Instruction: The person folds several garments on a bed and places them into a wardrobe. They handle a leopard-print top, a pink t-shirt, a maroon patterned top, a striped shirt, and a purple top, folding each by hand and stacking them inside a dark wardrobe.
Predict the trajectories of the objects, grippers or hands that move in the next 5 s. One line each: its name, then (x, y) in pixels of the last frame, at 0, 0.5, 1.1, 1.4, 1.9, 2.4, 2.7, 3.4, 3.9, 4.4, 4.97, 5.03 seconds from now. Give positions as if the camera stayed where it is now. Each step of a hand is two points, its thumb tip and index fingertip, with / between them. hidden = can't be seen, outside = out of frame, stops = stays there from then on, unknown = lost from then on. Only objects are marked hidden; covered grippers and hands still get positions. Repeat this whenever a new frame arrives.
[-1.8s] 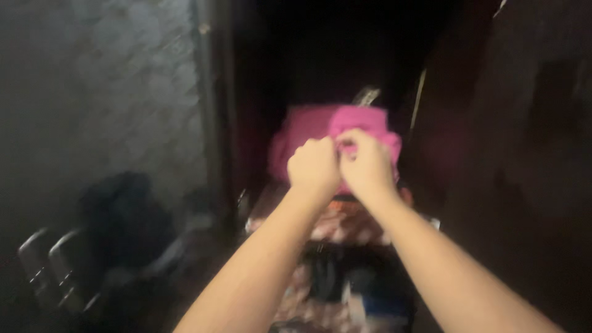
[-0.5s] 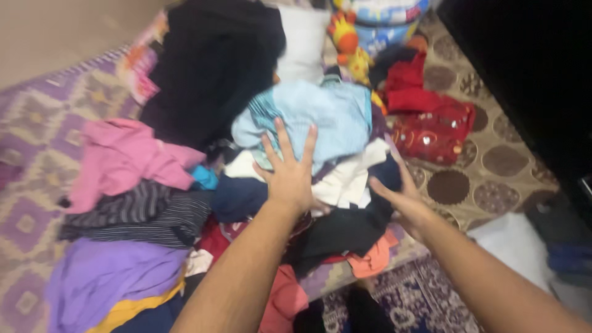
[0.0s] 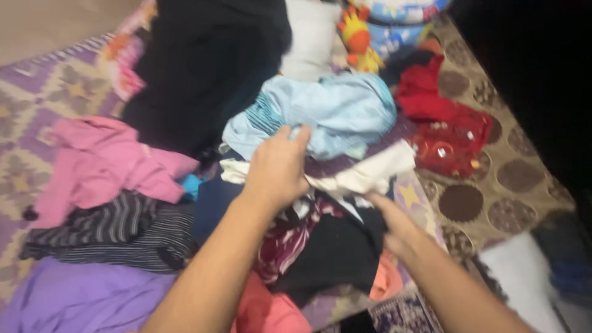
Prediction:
bundle of clothes with light blue garment: (310, 141) outside outside stops
bunch of black clothes: (333, 254) (333, 254) (333, 254) (220, 157) (233, 153) hidden hidden hidden hidden hidden hidden hidden
maroon patterned top: (287, 240) (287, 240) (287, 240) (287, 240) (287, 240) (287, 240) (75, 185) (16, 142) hidden outside hidden hidden
right hand: (364, 191)/(348, 195) (63, 83)/(65, 91) (184, 159)/(190, 140) (324, 144)/(347, 124) (242, 141)/(236, 151) outside (136, 186)/(153, 143) outside unknown

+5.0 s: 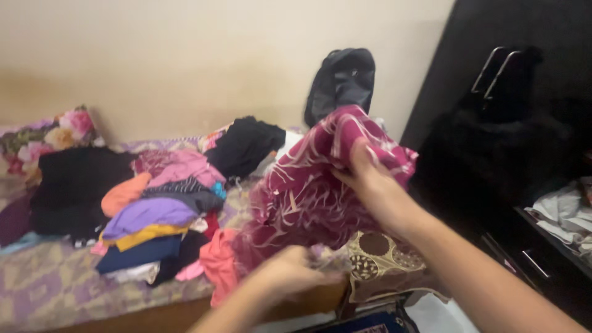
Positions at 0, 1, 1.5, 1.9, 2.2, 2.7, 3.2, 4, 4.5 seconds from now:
maroon patterned top: (314, 194) (381, 262) (378, 277) (380, 229) (394, 299) (375, 244) (354, 173) (389, 253) (380, 286)
left hand: (329, 272)/(323, 264) (382, 198)/(388, 200) (415, 227)/(406, 221) (308, 174)/(299, 177) (395, 255)/(376, 247) (408, 188)/(389, 186) (350, 142)/(345, 148) (397, 213)/(384, 206) (386, 265)/(387, 255)
right hand: (368, 141)/(351, 137) (398, 225)/(395, 202) (408, 229)/(399, 244) (452, 206)/(437, 207) (365, 242)/(354, 239) (397, 245)/(394, 200) (442, 220)/(443, 188) (482, 210)/(445, 210) (426, 251)/(437, 246)

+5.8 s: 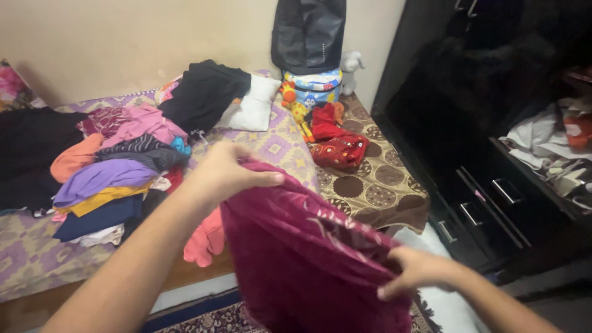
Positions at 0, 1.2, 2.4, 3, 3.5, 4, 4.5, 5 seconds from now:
maroon patterned top: (310, 259) (346, 252) (287, 246) (265, 214) (250, 155) (259, 183) (246, 175) (244, 193)
left hand: (274, 184)/(258, 180) (242, 153)/(245, 157) (186, 212)/(185, 191) (147, 190)/(166, 184) (199, 141)/(190, 115) (227, 241)/(204, 244) (172, 199)/(182, 205) (161, 200)/(157, 204)
right hand: (387, 299)/(391, 267) (409, 182)/(388, 186) (387, 199)/(379, 184) (382, 170)/(370, 165) (328, 129)/(323, 115) (331, 217)/(339, 218) (332, 158)/(331, 166) (352, 178)/(356, 175)

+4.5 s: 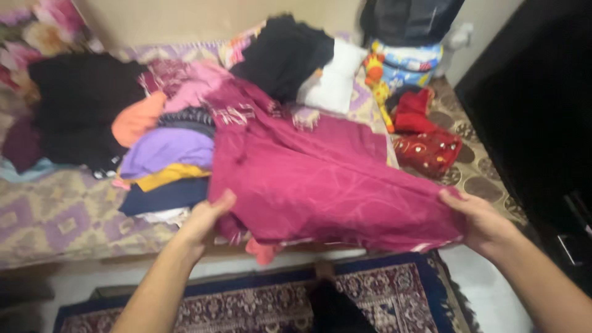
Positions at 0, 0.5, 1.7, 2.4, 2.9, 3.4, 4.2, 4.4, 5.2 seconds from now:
maroon patterned top: (319, 185) (317, 210) (335, 152) (315, 179) (321, 126) (317, 180) (325, 149) (325, 118) (345, 152)
left hand: (227, 198)/(236, 202) (216, 201)/(210, 204) (243, 163)/(235, 159) (185, 86)/(184, 73) (184, 143)/(191, 137) (198, 170)/(197, 170) (390, 122)/(379, 137) (317, 113)/(310, 116) (302, 146)/(309, 155)
right hand: (443, 190)/(430, 193) (459, 217)/(463, 212) (436, 179)/(439, 178) (485, 164)/(486, 162) (467, 183)/(467, 180) (440, 198)/(441, 198) (387, 131)/(384, 130) (339, 131)/(333, 126) (373, 160)/(379, 145)

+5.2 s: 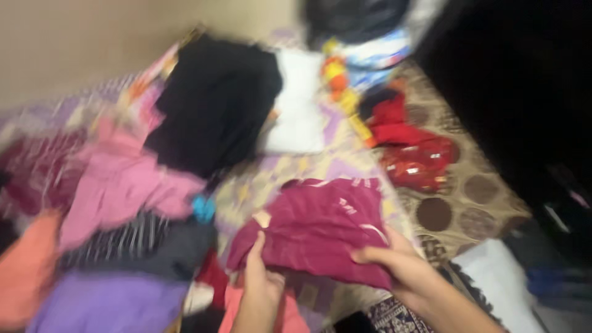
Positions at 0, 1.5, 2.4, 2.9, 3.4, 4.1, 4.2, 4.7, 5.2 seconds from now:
dark gray striped shirt: (171, 254) (171, 254) (171, 254) (171, 254) (171, 254) (171, 254) (171, 254) (171, 254) (193, 206)

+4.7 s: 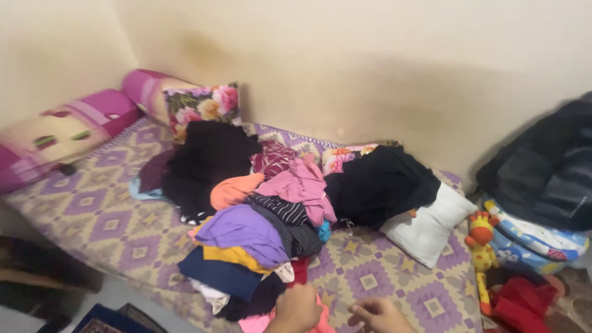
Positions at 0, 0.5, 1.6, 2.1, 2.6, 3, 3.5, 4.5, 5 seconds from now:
dark gray striped shirt: (296, 236) (288, 237) (418, 317) outside outside outside outside hidden hidden
left hand: (319, 301)/(311, 294) (290, 252)/(287, 251) (396, 250)/(414, 239) outside outside outside outside unknown
right hand: (356, 305)/(354, 308) (313, 263)/(313, 277) (457, 297)/(450, 298) outside outside outside outside unknown

